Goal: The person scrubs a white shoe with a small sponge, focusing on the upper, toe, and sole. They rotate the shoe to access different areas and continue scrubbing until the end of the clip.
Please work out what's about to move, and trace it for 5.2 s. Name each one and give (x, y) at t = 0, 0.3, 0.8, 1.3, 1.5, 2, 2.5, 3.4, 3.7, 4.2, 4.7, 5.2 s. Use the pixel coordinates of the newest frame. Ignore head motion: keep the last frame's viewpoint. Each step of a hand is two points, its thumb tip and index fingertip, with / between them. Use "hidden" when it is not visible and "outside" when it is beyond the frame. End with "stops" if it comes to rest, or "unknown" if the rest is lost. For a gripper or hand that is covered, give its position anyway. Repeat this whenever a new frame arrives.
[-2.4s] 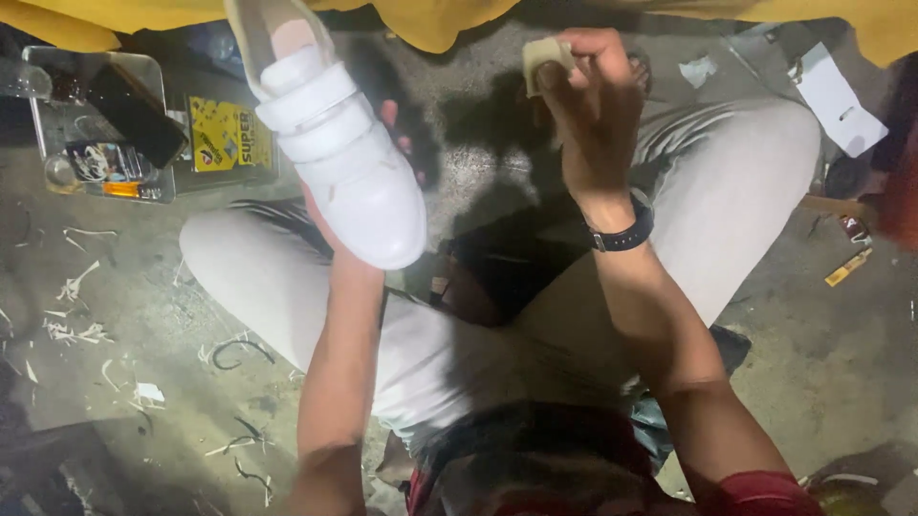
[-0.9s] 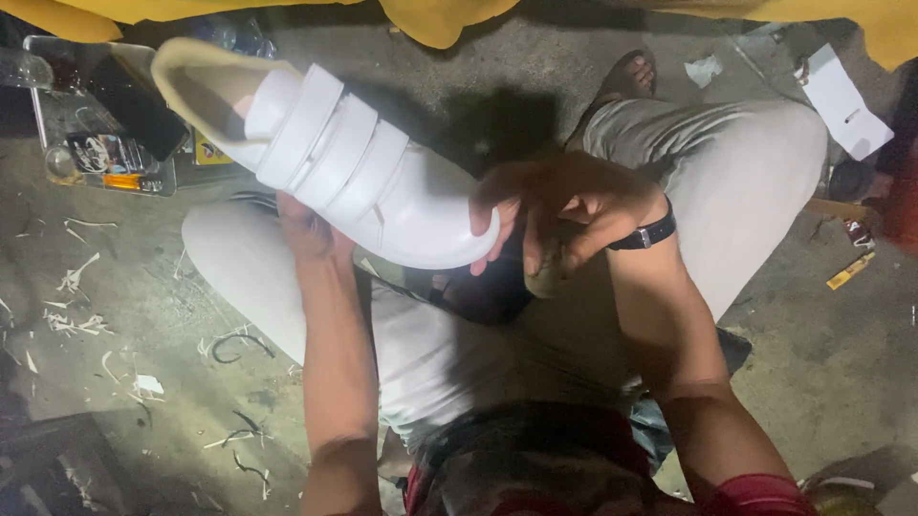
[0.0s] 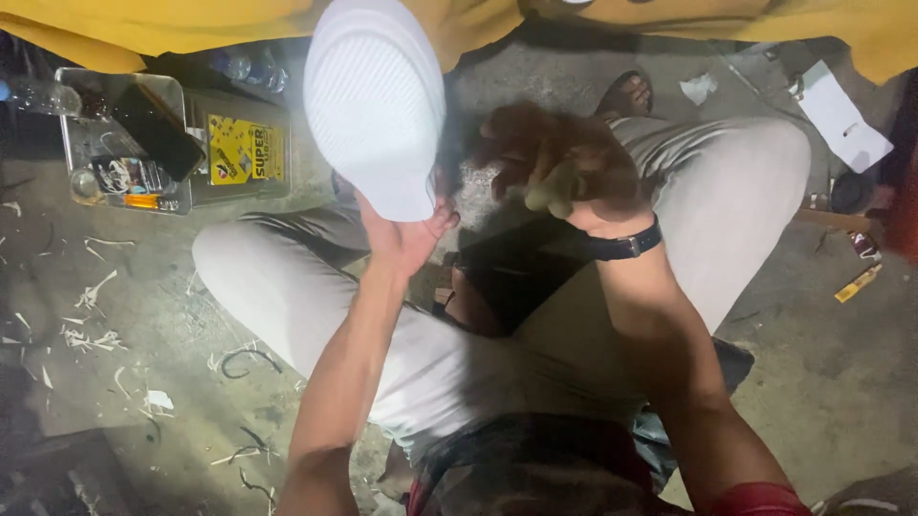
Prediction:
white velcro-strap shoe: (376, 107) (395, 110) (398, 202) (403, 188) (407, 191) (425, 226) (407, 195) (414, 202) (400, 201) (359, 187) (340, 180) (349, 180)
small beige sponge: (552, 189) (541, 187) (535, 152) (561, 114) (563, 113) (578, 107) (600, 90) (525, 87) (518, 98) (442, 209) (421, 232) (407, 245)
left hand: (354, 168)/(430, 170) (361, 171)/(429, 177) (394, 252)/(458, 249) (394, 263)/(461, 253) (397, 263)/(466, 260) (406, 266)/(455, 249) (409, 277)/(430, 227) (319, 191)/(363, 156) (341, 202)/(364, 180) (331, 195)/(357, 170) (316, 191)/(346, 156) (325, 180)/(358, 137)
right hand: (555, 208)/(548, 185) (554, 192)/(533, 162) (515, 157)/(522, 172) (588, 103)/(546, 89) (593, 100)/(548, 95) (601, 105)/(570, 93) (623, 83)/(594, 73) (537, 86)/(548, 112) (523, 92)/(542, 132) (446, 216)/(443, 202) (422, 240)/(417, 238) (406, 255)/(406, 255)

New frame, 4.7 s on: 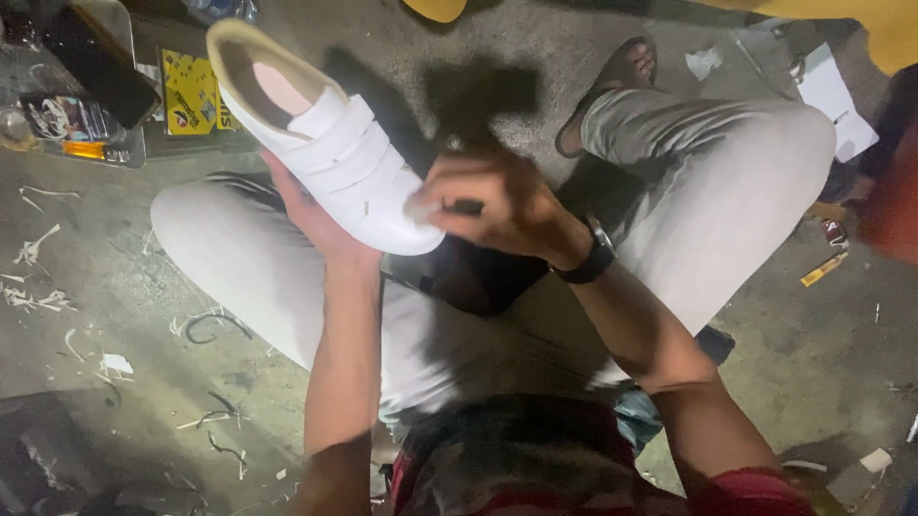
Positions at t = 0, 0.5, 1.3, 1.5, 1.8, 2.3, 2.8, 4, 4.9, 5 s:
white velcro-strap shoe: (327, 140) (339, 142) (316, 141) (314, 144) (309, 146) (307, 149) (321, 154) (346, 167) (385, 180) (388, 180)
small beige sponge: (422, 208) (405, 221) (452, 190) (439, 190) (424, 236) (439, 202) (429, 238) (462, 135) (448, 189) (463, 186)
left hand: (299, 153)/(334, 113) (312, 141)/(350, 91) (279, 153)/(313, 97) (282, 150)/(319, 95) (285, 157)/(319, 100) (285, 156)/(321, 104) (302, 160)/(348, 116) (315, 171)/(379, 129) (327, 223)/(369, 187) (327, 226)/(368, 191)
right hand: (422, 216)/(418, 214) (404, 232)/(404, 232) (452, 197)/(457, 190) (438, 201)/(430, 198) (430, 241)/(420, 234) (443, 209)/(435, 198) (428, 248)/(424, 230) (459, 150)/(475, 117) (446, 194)/(448, 174) (463, 191)/(457, 176)

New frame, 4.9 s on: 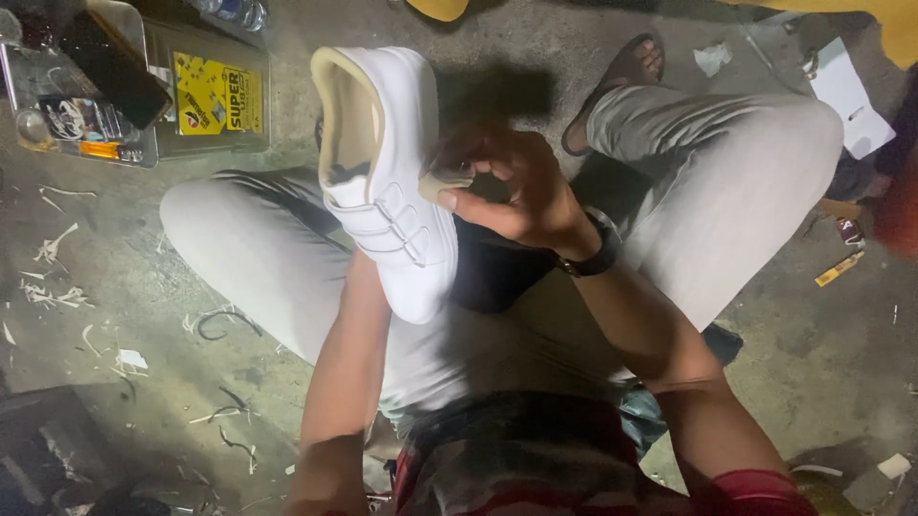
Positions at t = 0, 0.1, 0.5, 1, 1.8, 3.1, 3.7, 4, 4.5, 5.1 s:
white velcro-strap shoe: (387, 179) (390, 179) (406, 183) (396, 182) (410, 188) (384, 256) (357, 278) (366, 269) (372, 267) (380, 263)
small beige sponge: (443, 186) (458, 184) (491, 211) (483, 196) (470, 170) (434, 253) (413, 253) (417, 241) (422, 242) (412, 245)
left hand: (330, 221)/(371, 186) (330, 225)/(370, 190) (337, 230)/(371, 197) (343, 231)/(372, 200) (354, 229)/(372, 200) (350, 210)/(356, 176) (378, 264)/(377, 264) (386, 246)/(383, 253) (384, 243)/(385, 246) (390, 239)/(393, 245)
right hand: (441, 191)/(443, 171) (458, 188)/(452, 173) (453, 194)/(425, 196) (437, 203)/(420, 207) (455, 177)/(434, 157) (432, 268)/(417, 242) (405, 277)/(396, 247) (407, 266)/(396, 235) (416, 252)/(407, 229) (411, 244)/(399, 230)

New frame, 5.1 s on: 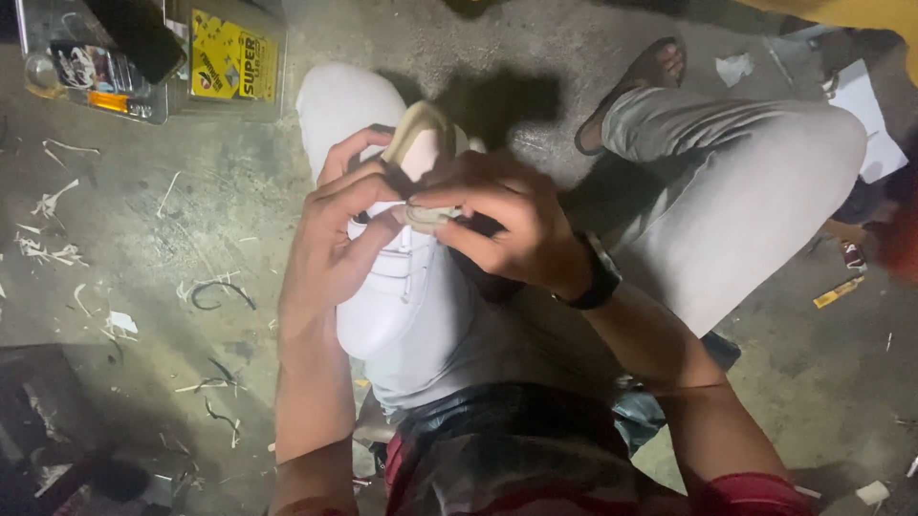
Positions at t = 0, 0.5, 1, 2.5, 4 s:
small beige sponge: (429, 218) (433, 226) (432, 225) (439, 226) (487, 215)
right hand: (427, 217)/(418, 200) (430, 219)/(426, 211) (424, 230)/(423, 211) (440, 223)/(413, 206) (493, 217)/(484, 207)

